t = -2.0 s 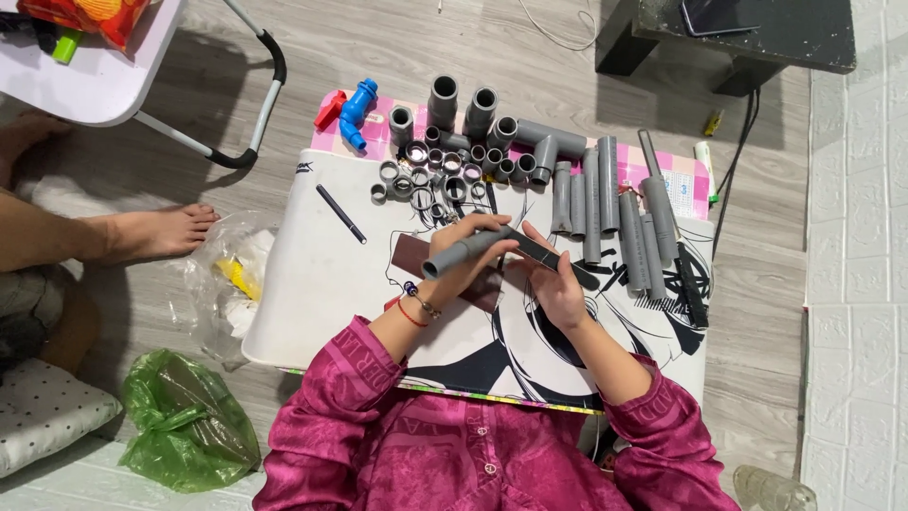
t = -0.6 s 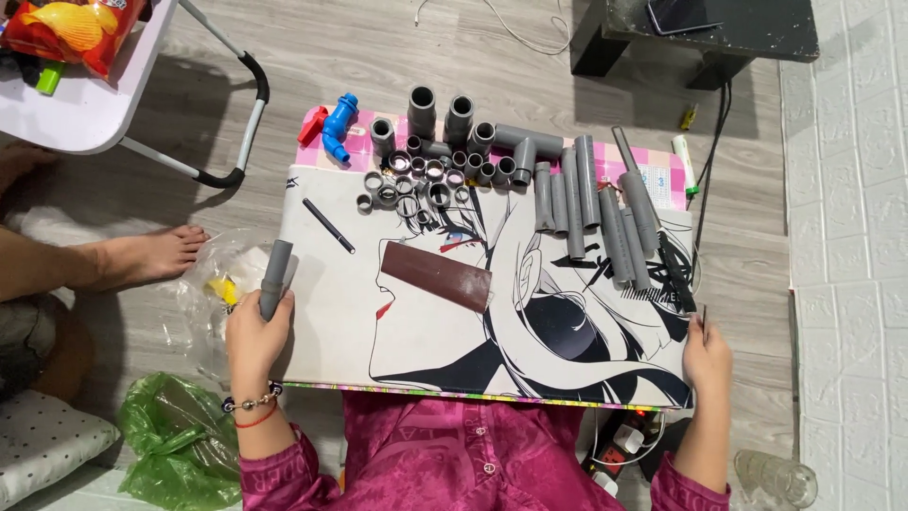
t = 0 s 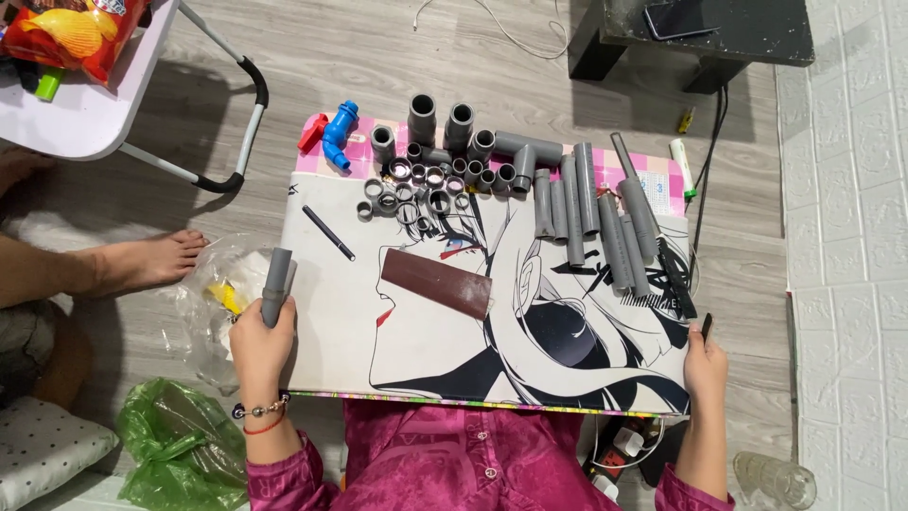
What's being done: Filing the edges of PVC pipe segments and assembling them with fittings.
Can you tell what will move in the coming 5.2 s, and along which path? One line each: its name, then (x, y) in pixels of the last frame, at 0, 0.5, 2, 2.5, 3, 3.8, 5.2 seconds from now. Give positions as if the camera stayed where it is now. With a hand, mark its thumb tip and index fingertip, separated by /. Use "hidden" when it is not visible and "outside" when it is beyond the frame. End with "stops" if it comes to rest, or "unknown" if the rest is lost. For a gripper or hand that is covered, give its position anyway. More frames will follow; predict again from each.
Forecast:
gray PVC pipe with sleeve joint: (275, 287) (266, 293) hidden hidden hidden (485, 175) (514, 189)
long black nail file: (707, 326) (708, 332) hidden hidden (602, 293) (618, 217) (632, 208)

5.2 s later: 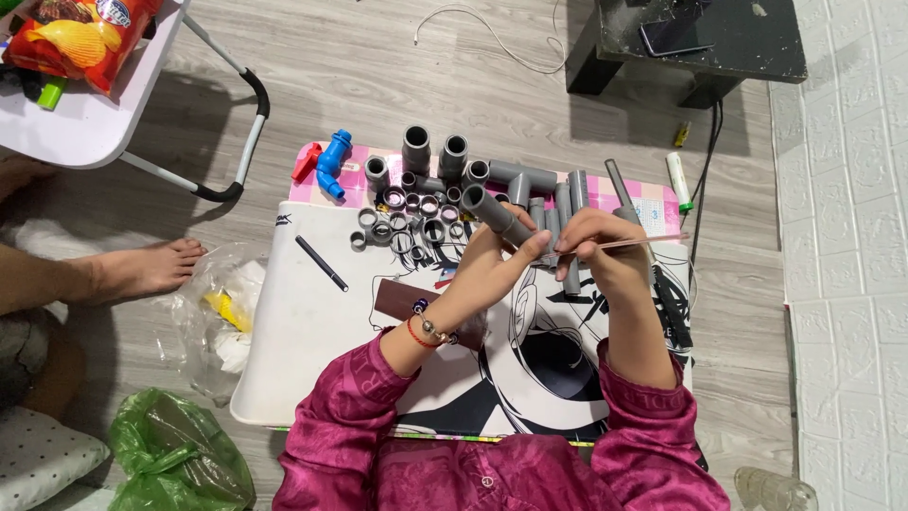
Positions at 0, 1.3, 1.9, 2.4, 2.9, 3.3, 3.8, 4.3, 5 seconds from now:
gray PVC pipe with sleeve joint: (505, 223) (487, 210) (485, 205) (486, 209) (482, 209) (487, 211) (472, 196) (468, 198) (462, 203)
long black nail file: (620, 244) (631, 246) (640, 246) (638, 246) (636, 247) (634, 250) (578, 320) (604, 267) (615, 261)
left hand: (546, 236)/(531, 230) (539, 231)/(522, 213) (536, 226)/(519, 209) (534, 230)/(519, 212) (531, 226)/(515, 208) (534, 232)/(518, 214) (517, 220)/(505, 201) stops
right hand: (589, 242)/(570, 247) (609, 240)/(589, 240) (623, 239)/(600, 237) (630, 241)/(603, 240) (618, 244)/(596, 242) (608, 248)/(591, 243) (531, 330)/(533, 308) (564, 274)/(563, 264) (571, 243)/(570, 246)

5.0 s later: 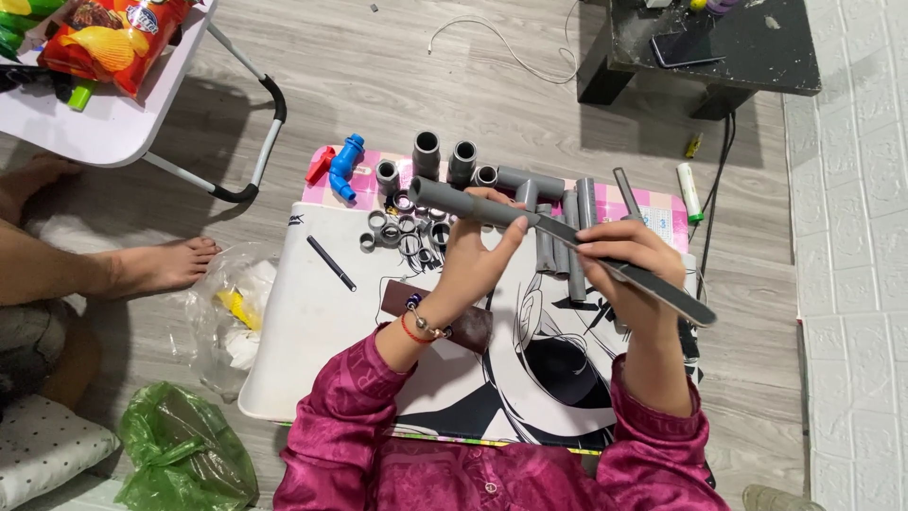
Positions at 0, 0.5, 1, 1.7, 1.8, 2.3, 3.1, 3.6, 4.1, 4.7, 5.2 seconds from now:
gray PVC pipe with sleeve joint: (470, 206) (483, 209) (488, 224) (481, 193) (489, 197) (508, 208) (510, 228) (525, 242) (477, 216) (508, 238) (529, 242)
long black nail file: (621, 267) (621, 274) (627, 270) (646, 264) (662, 257) (614, 238) (608, 240) (608, 243) (650, 273) (652, 274) (631, 281)
left hand: (525, 221)/(507, 207) (538, 224)/(516, 210) (537, 225)/(517, 212) (524, 221)/(488, 148) (530, 229)/(494, 150) (544, 243)/(526, 167) (543, 266)/(541, 219) (550, 282)/(555, 234) (519, 234)/(512, 203) (544, 261)/(539, 233) (554, 265)/(554, 238)
right hand: (578, 248)/(576, 251) (569, 249)/(568, 257) (578, 245)/(580, 253) (620, 280)/(608, 258) (642, 273)/(625, 253) (632, 237)/(611, 233) (613, 217)/(600, 255) (612, 227)/(596, 259) (665, 279)/(641, 264) (658, 296)/(648, 268) (637, 304)/(634, 260)

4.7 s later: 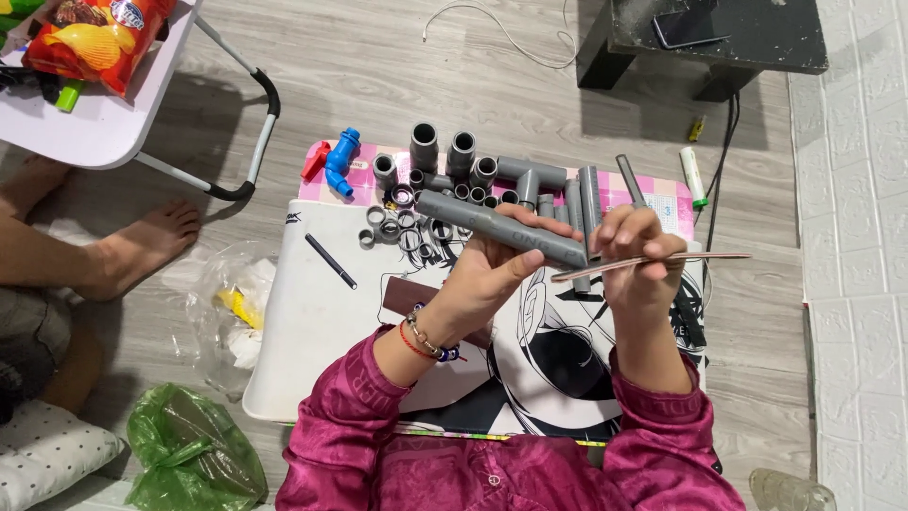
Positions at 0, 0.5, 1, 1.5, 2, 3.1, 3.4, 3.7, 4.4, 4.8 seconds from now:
gray PVC pipe with sleeve joint: (501, 229) (523, 231) (510, 223) (520, 227) (511, 225) (471, 178) (364, 121) (435, 132) (489, 205) (490, 213)
long black nail file: (650, 260) (628, 268) (650, 252) (626, 262) (638, 253) (689, 234) (692, 234) (649, 231) (655, 282) (660, 287)
left hand: (539, 250)/(533, 222) (548, 254)/(549, 227) (538, 245)/(539, 219) (546, 248)/(547, 221) (541, 245)/(542, 218) (477, 186)/(491, 168) (357, 139)/(379, 121) (430, 167)/(429, 127) (528, 247)/(531, 176) (530, 254)/(525, 178)
right hand: (656, 282)/(646, 255) (635, 291)/(630, 247) (636, 275)/(638, 228) (620, 283)/(617, 240) (630, 271)/(628, 229) (713, 247)/(686, 219) (714, 250)/(689, 222) (673, 239)/(656, 227) (618, 284)/(619, 264) (614, 287)/(612, 267)

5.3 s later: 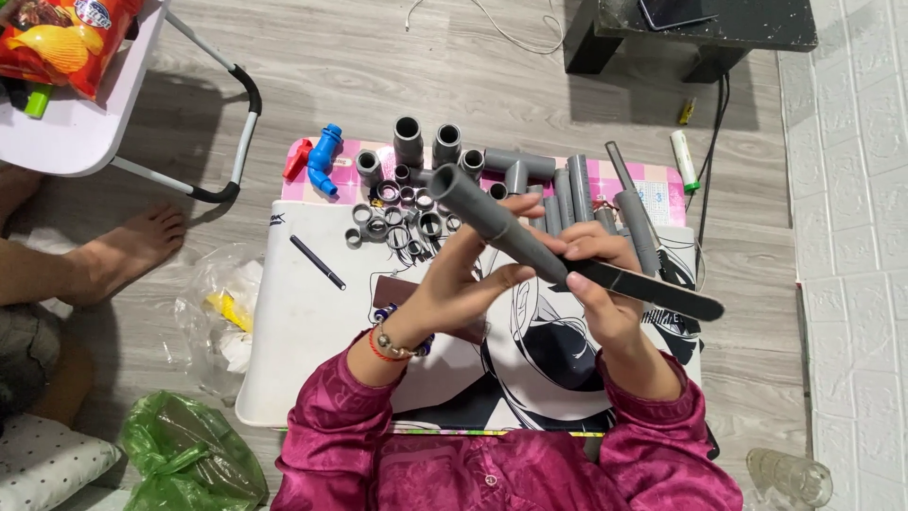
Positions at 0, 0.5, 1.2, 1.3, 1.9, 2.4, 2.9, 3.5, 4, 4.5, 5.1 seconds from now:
gray PVC pipe with sleeve joint: (499, 227) (485, 207) (491, 204) (463, 182) (412, 125) (449, 143) (476, 173) (480, 188) (480, 191) (482, 194) (480, 181)
long black nail file: (629, 282) (636, 277) (624, 277) (617, 273) (679, 283) (742, 293) (740, 273) (673, 264) (674, 259) (669, 265) (677, 266)
left hand: (530, 264)/(528, 193) (528, 251)/(522, 186) (538, 243)/(519, 182) (515, 216)/(493, 163) (444, 162)/(429, 117) (471, 180)/(462, 132) (502, 226)/(501, 155) (516, 245)/(511, 160) (515, 243)/(509, 162) (517, 250)/(513, 167) (513, 244)/(505, 161)
right hand: (575, 275)/(575, 260) (592, 268)/(595, 251) (579, 261)/(582, 247) (579, 263)/(579, 248) (551, 210)/(504, 206) (649, 290)/(630, 257) (736, 274)/(695, 246) (645, 251)/(635, 252) (660, 244)/(632, 255) (654, 257)/(620, 264) (689, 261)/(649, 265)

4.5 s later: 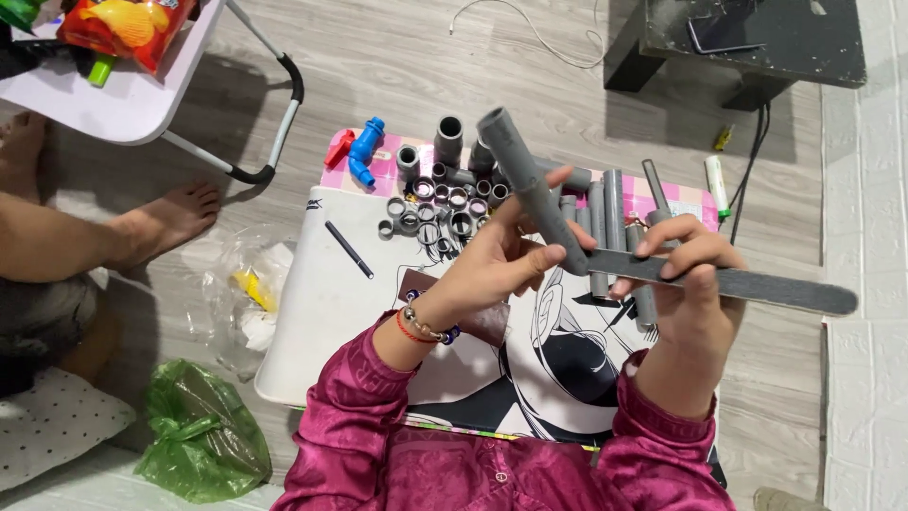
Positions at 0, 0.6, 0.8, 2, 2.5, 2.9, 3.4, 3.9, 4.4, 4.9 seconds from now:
gray PVC pipe with sleeve joint: (532, 192) (532, 178) (532, 178) (559, 202) (546, 207) (545, 210) (547, 207) (542, 209) (543, 203) (545, 202)
long black nail file: (718, 280) (728, 280) (738, 281) (732, 281) (741, 278) (735, 278) (720, 281) (739, 270) (718, 269) (745, 259)
left hand: (562, 250)/(566, 167) (559, 244)/(559, 161) (558, 241)/(557, 159) (578, 272)/(584, 189) (579, 275)/(583, 194) (580, 275)/(582, 195) (579, 267)/(581, 189) (579, 267)/(578, 191) (577, 270)/(577, 192) (574, 262)/(576, 192)
right hand: (704, 269)/(664, 274) (742, 276)/(696, 277) (753, 280)/(701, 280) (738, 281)/(678, 282) (750, 278)/(686, 281) (740, 279)/(679, 282) (730, 277)/(658, 282) (769, 268)/(689, 274) (729, 268)/(663, 275) (791, 259)/(720, 258)

